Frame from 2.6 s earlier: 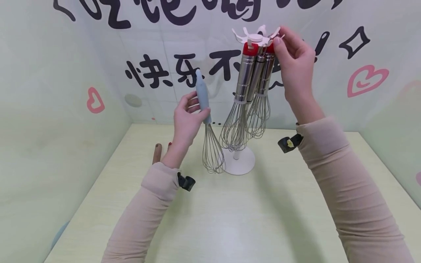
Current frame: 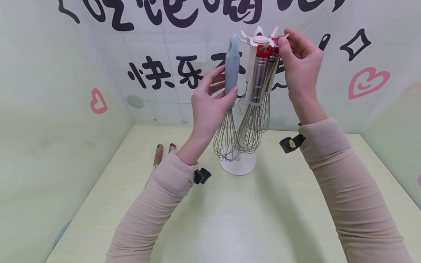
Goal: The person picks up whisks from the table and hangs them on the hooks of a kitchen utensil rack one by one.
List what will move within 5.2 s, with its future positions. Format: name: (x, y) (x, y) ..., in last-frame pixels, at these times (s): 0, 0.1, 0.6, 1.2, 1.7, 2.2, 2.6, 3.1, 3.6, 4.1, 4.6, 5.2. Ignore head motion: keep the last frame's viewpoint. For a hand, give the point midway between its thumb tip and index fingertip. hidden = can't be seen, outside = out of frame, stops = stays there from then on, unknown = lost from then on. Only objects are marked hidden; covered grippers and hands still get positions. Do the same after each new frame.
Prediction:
whisk with light blue handle: (230, 102) (230, 102) (230, 96) (232, 94) (233, 95) (239, 99) stops
left hand: (225, 78) (226, 77) (229, 72) (233, 71) (235, 74) (238, 80) (234, 82) (213, 87) (191, 100) (175, 114) (169, 127) (163, 138)

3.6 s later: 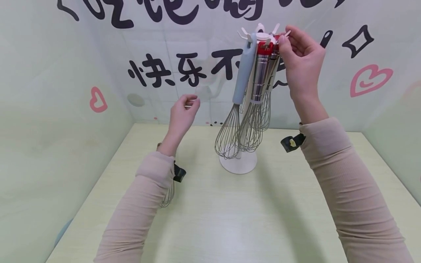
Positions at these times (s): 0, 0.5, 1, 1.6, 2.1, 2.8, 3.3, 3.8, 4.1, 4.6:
steel whisk with red cap: (168, 191) (168, 191) (168, 191) (168, 191) (168, 191) (168, 191) (168, 191) (170, 167) stops
left hand: (192, 98) (175, 113) (170, 125) (164, 137) (162, 143) (164, 149) (166, 152) stops

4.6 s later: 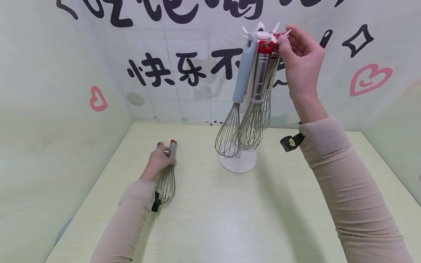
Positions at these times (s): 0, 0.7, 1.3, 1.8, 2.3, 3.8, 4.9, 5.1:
steel whisk with red cap: (170, 167) (169, 164) (168, 161) (169, 157) (170, 151) (185, 127) (203, 107) (206, 104)
left hand: (166, 153) (164, 150) (164, 148) (164, 143) (165, 137) (177, 113) (195, 94) (198, 91)

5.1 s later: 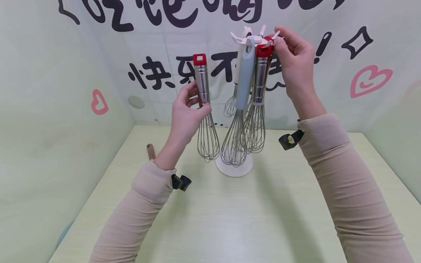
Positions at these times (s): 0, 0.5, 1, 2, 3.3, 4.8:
steel whisk with red cap: (205, 107) (209, 100) (209, 93) (219, 90) (226, 92) (229, 96)
left hand: (198, 94) (202, 86) (204, 81) (214, 76) (223, 78) (228, 82)

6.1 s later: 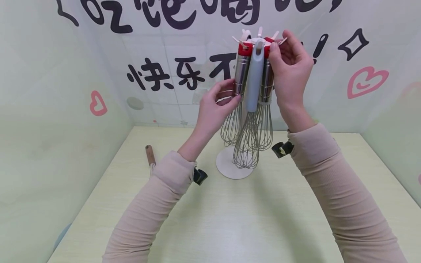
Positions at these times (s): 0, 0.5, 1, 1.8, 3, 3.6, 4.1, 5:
left hand: (231, 89) (228, 90) (212, 92) (174, 108) (145, 126) (140, 136) (141, 145) (143, 154)

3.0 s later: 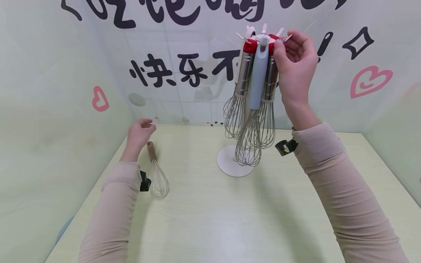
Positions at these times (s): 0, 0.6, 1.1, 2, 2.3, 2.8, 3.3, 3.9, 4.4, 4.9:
whisk with brown wooden handle: (155, 166) (155, 166) (155, 166) (155, 165) (155, 165) (155, 165) (153, 166) (151, 159) (155, 151) (161, 141)
left hand: (147, 123) (142, 132) (143, 141) (145, 150) (147, 151) (148, 151) (146, 152) (142, 146) (147, 137) (152, 127)

